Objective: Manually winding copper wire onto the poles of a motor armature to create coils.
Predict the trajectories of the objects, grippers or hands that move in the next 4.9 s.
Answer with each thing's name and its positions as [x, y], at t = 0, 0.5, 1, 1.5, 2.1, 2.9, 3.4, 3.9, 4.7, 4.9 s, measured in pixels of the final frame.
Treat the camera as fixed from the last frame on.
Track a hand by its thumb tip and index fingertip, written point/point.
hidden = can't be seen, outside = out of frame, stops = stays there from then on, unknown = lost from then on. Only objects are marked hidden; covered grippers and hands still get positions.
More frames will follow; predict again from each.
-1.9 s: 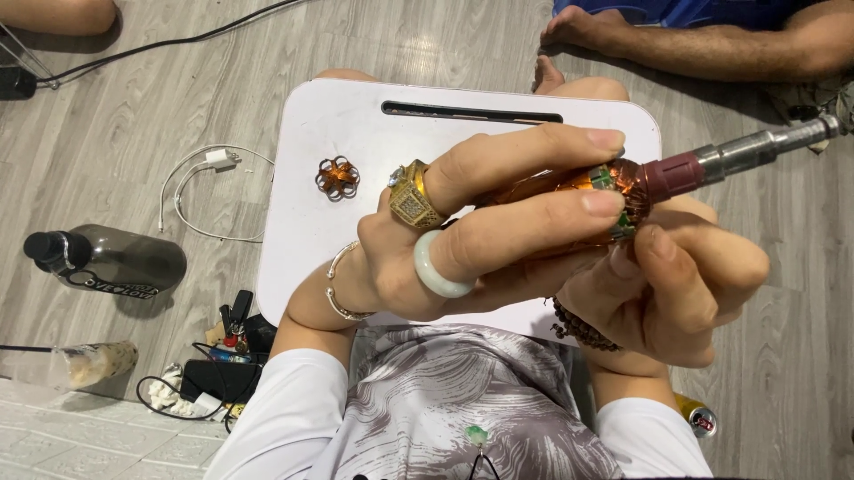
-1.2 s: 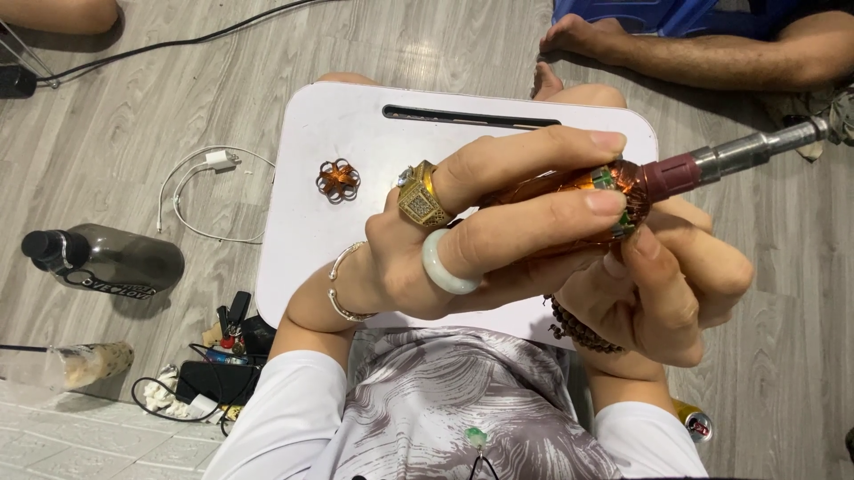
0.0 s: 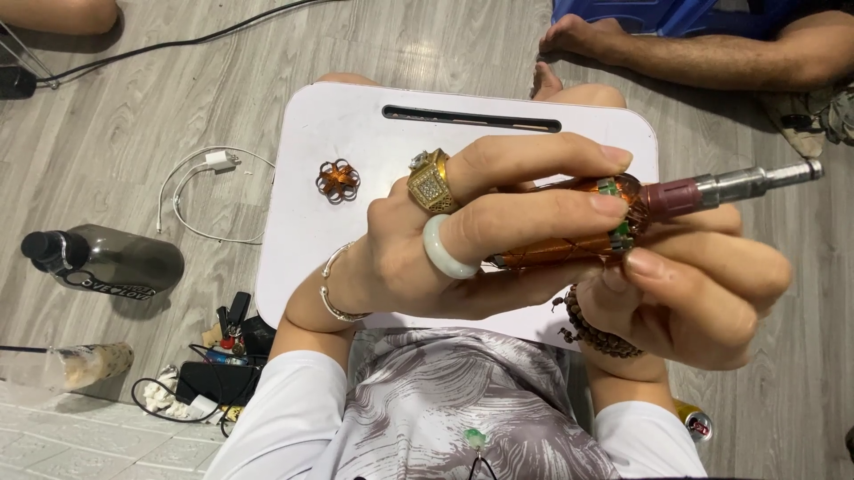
copper-wound motor armature: [587, 220] [588, 223] [589, 220] [591, 205] [586, 178] [599, 200] [600, 201] [600, 202] [617, 214] [614, 214]
left hand: [602, 265]/[602, 215] [609, 261]/[602, 228] [609, 253]/[597, 227] [611, 244]/[614, 192] [599, 222]/[615, 151] [619, 241]/[619, 186] [622, 236]/[621, 186] [624, 240]/[630, 208] [643, 259]/[645, 233] [640, 263]/[641, 238]
right hand: [609, 274]/[643, 265] [617, 282]/[637, 272] [610, 274]/[631, 269] [642, 230]/[712, 211] [621, 203]/[674, 199] [613, 265]/[636, 248] [620, 268]/[632, 253] [644, 246]/[713, 120] [636, 259]/[684, 158] [630, 252]/[677, 159]

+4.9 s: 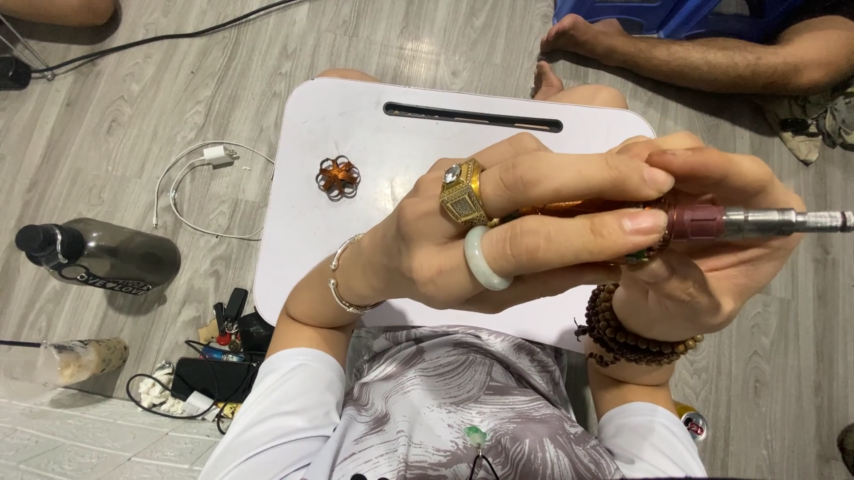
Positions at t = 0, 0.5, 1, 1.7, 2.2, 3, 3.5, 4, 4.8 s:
copper-wound motor armature: [617, 217] [608, 204] [624, 142] [630, 133] [616, 122] [611, 149] [621, 173] [629, 183] [621, 204]
left hand: [642, 266]/[647, 241] [613, 268]/[652, 193] [578, 204]/[577, 158] [577, 167]/[589, 159] [570, 139]/[564, 131] [608, 178]/[593, 185] [605, 212]/[614, 232] [608, 220]/[625, 197] [624, 221]/[606, 238]
right hand: [631, 255]/[679, 164] [629, 243]/[688, 123] [662, 191]/[694, 118] [640, 189]/[711, 135] [622, 174]/[693, 123] [620, 211]/[673, 135] [631, 228]/[680, 167] [632, 230]/[692, 174] [612, 244]/[672, 199]

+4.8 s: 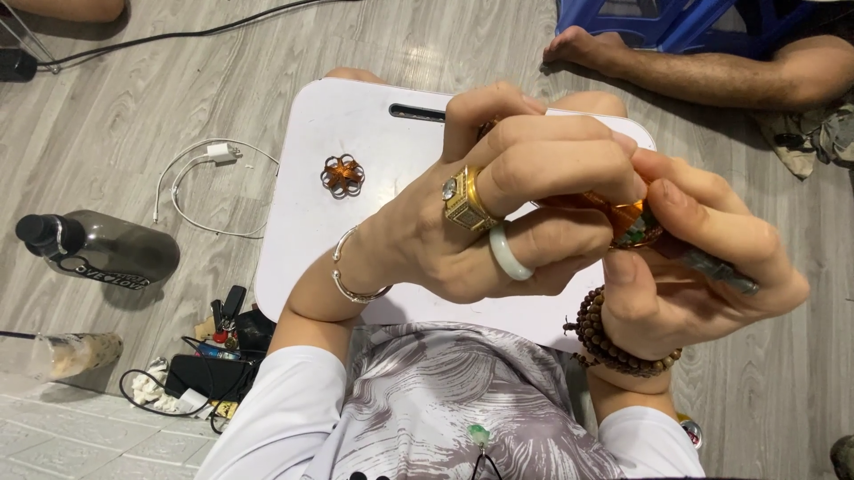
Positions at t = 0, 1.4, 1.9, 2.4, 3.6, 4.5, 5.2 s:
copper-wound motor armature: [622, 216] [613, 213] [608, 213] [614, 222] [608, 221] [640, 106] [630, 80]
left hand: [625, 232]/[609, 247] [621, 211]/[609, 240] [626, 239]/[602, 240] [626, 247]/[615, 251] [626, 251]/[611, 257] [247, 268]/[259, 270] [349, 353]/[340, 373]
right hand: [612, 254]/[669, 212] [599, 250]/[654, 214] [596, 252]/[652, 215] [605, 275]/[660, 234] [608, 266]/[655, 231] [700, 135]/[713, 84] [682, 106]/[702, 53]

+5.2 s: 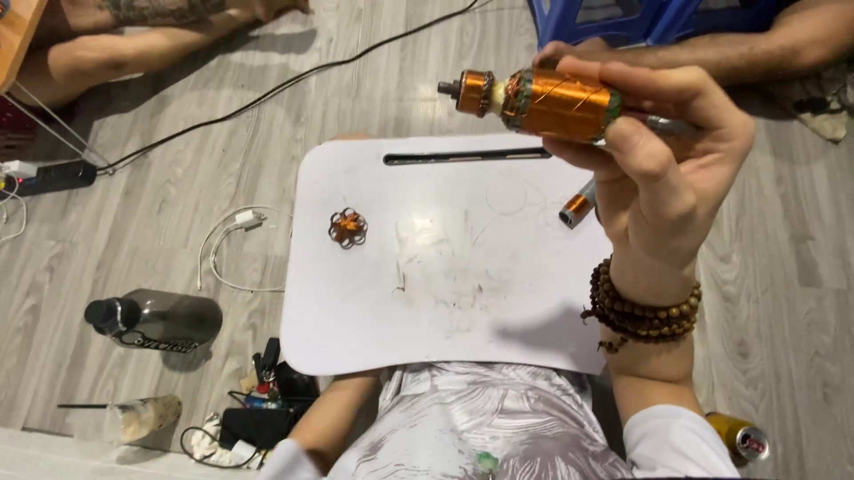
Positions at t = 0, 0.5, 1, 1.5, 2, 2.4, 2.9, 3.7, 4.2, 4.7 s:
copper-wound motor armature: [563, 108] [551, 116] [538, 117] [539, 120] [548, 121] [538, 161] [509, 210] [532, 214] [539, 209] [546, 214]
left hand: [391, 391]/[385, 411] [373, 386]/[362, 401] [375, 398]/[359, 408] [397, 403]/[371, 410] [397, 409]/[360, 410] [500, 234]/[488, 182] [523, 242]/[519, 177] [543, 252]/[543, 175] [557, 256]/[545, 173] [568, 259]/[547, 177]
right hand: [617, 121]/[619, 73] [602, 140]/[602, 85] [590, 139]/[591, 86] [589, 144]/[588, 86] [592, 152]/[599, 87] [578, 191]/[581, 128] [548, 243]/[565, 177] [571, 240]/[610, 238] [574, 234]/[608, 249] [582, 246]/[611, 254]

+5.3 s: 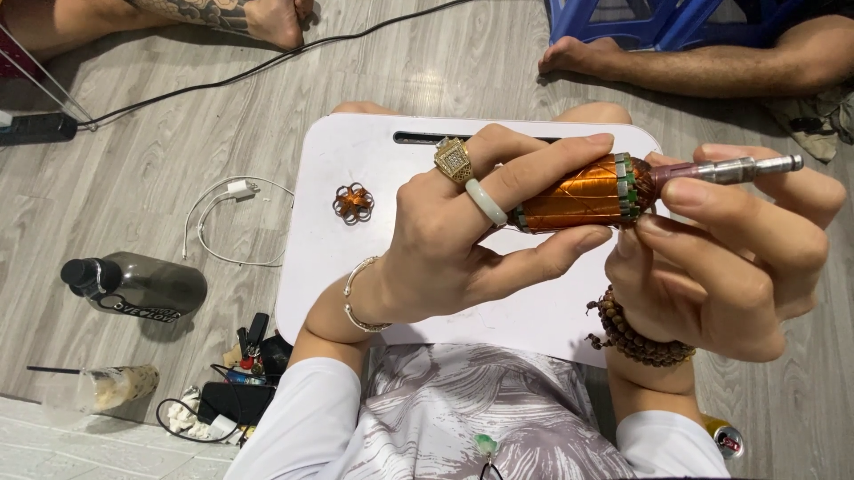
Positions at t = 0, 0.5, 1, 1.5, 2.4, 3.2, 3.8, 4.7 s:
copper-wound motor armature: [582, 193] [594, 197] [609, 210] [611, 213] [604, 207] [609, 217] [610, 199] [551, 157]
left hand: [598, 240]/[593, 150] [608, 229]/[598, 152] [624, 242]/[606, 171] [621, 251]/[609, 178] [613, 244]/[599, 172] [627, 240]/[619, 199] [619, 224]/[604, 156] [559, 188]/[549, 118]
right hand: [613, 227]/[643, 235] [625, 227]/[657, 239] [635, 237]/[670, 253] [634, 246]/[672, 254] [656, 238]/[660, 253] [646, 249]/[699, 220] [671, 241]/[697, 234] [586, 163]/[595, 175]

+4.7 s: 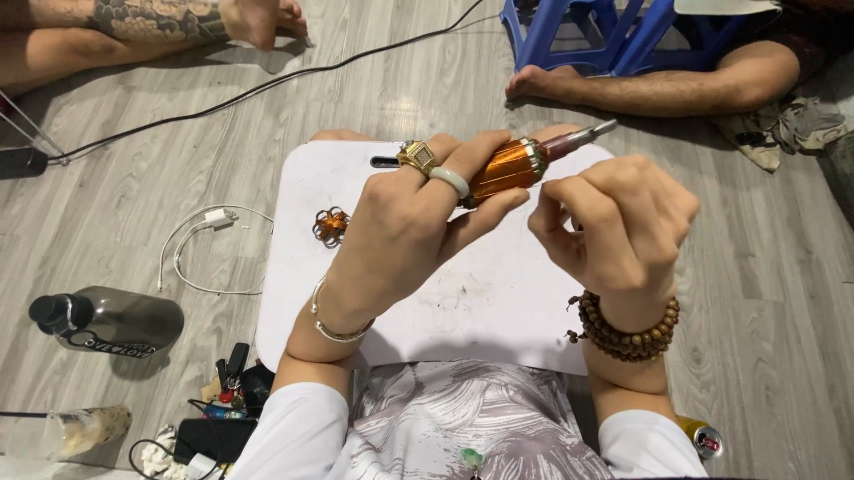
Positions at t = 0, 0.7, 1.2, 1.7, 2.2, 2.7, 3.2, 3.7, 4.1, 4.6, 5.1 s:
copper-wound motor armature: [507, 168] [486, 164] [474, 160] [509, 185] [512, 179] [458, 119] [498, 19] outside outside outside outside
left hand: [517, 196]/[502, 133] [498, 185]/[483, 140] [492, 186]/[476, 130] [525, 221]/[514, 150] [527, 211]/[522, 146] [488, 137]/[477, 78] [512, 20]/[510, 2] outside outside outside outside
right hand: [542, 172]/[549, 183] [517, 171]/[532, 175] [676, 145]/[690, 141] [543, 214]/[558, 211] [562, 181]/[574, 184] [677, 63]/[671, 59] [610, 141]/[617, 135] outside outside outside outside

